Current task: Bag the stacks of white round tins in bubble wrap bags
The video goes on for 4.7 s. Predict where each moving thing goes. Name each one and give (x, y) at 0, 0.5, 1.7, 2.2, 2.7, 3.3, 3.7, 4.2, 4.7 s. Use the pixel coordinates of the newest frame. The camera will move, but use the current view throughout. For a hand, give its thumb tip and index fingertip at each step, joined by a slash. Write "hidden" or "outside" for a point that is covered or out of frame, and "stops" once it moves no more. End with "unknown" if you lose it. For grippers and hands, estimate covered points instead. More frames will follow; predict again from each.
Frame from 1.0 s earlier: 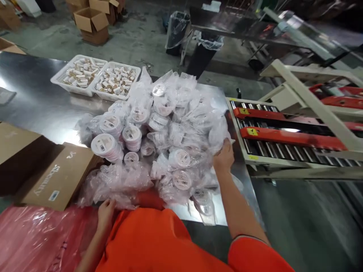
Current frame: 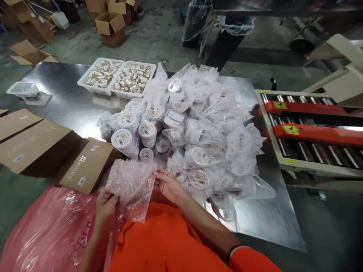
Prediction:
stack of white round tins: (146, 156) (146, 156) (146, 156) (151, 153) (157, 197) (166, 183) (162, 185) (161, 189) (160, 189)
bubble wrap bag: (132, 187) (137, 187) (128, 179) (119, 184) (145, 173) (149, 175) (152, 175) (160, 186) (162, 184)
left hand: (120, 195)/(119, 188) (132, 188)/(128, 192) (125, 192)/(124, 196) (110, 196)/(113, 197) (153, 188)/(151, 186) (154, 192)/(155, 194) (160, 193)/(162, 195) (154, 177)/(153, 179) (150, 189)/(151, 183)
right hand: (153, 175)/(153, 173) (137, 197)/(148, 196) unknown

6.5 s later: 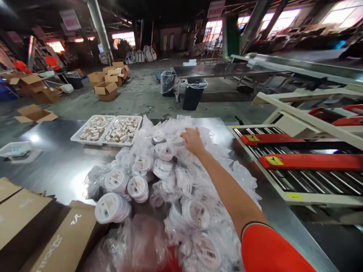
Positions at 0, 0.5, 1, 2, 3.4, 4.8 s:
stack of white round tins: (137, 187) (137, 187) (137, 187) (137, 187) (135, 188) outside
bubble wrap bag: hidden hidden hidden outside (119, 265) outside
right hand: (184, 140)/(178, 138) (174, 142)/(174, 139) (151, 236)/(149, 228) (163, 242)/(168, 246) (130, 190)/(141, 176) outside/(155, 254)

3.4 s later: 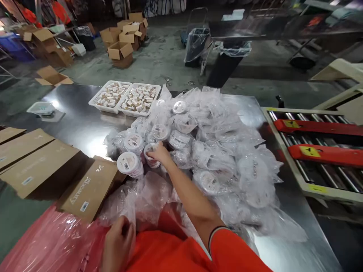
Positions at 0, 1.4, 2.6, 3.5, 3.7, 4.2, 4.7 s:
stack of white round tins: (151, 153) (167, 216) (169, 232) (226, 146) stops
bubble wrap bag: (139, 202) (145, 213) (164, 213) (229, 143) stops
left hand: (132, 222)/(128, 233) (156, 224)/(157, 227) (168, 223)/(165, 228) (144, 215)/(145, 217) (145, 199)/(145, 195) (156, 224)/(160, 227) unknown
right hand: (147, 153)/(157, 144) (163, 222)/(167, 202) (160, 240)/(160, 224) (261, 148)/(274, 138) (231, 167)/(234, 160) (156, 207)/(158, 209) unknown

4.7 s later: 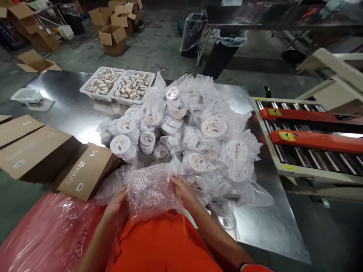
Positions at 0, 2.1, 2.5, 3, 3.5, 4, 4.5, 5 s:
stack of white round tins: (147, 141) (151, 179) (158, 183) (158, 189) (156, 195) (154, 185) (152, 195) (155, 206)
bubble wrap bag: hidden (129, 176) (135, 182) (134, 181) (135, 186) (142, 181) (133, 188) (147, 201)

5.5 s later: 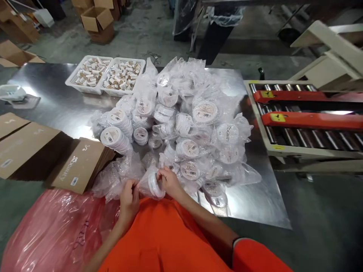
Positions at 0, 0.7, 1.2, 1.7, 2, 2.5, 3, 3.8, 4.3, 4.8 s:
bubble wrap bag: (151, 181) (145, 170) (241, 69) (214, 91) stops
bubble wrap bag: hidden hidden hidden hidden (133, 170) (131, 172) (141, 171) (144, 183) (134, 184) (135, 174)
left hand: (138, 184)/(138, 190) (152, 182)/(151, 185) unknown
right hand: (163, 176)/(157, 179) (147, 184)/(146, 182) (226, 77)/(215, 77) (187, 112)/(189, 104) (141, 158)/(137, 150) (136, 156)/(131, 155) (156, 160)/(160, 159) (155, 159)/(153, 158) (148, 168)/(149, 170) (152, 164)/(154, 163)

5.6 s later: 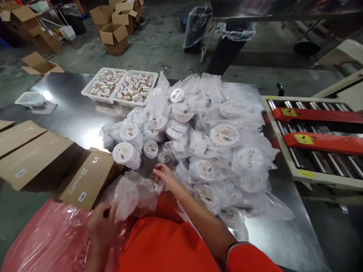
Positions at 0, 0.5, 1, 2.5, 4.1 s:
stack of white round tins: (151, 150) (155, 161) (160, 176) (161, 193) (156, 204)
bubble wrap bag: (132, 195) (135, 191) hidden (148, 191) (147, 197)
left hand: (117, 202)/(112, 213) (127, 197)/(122, 207) unknown

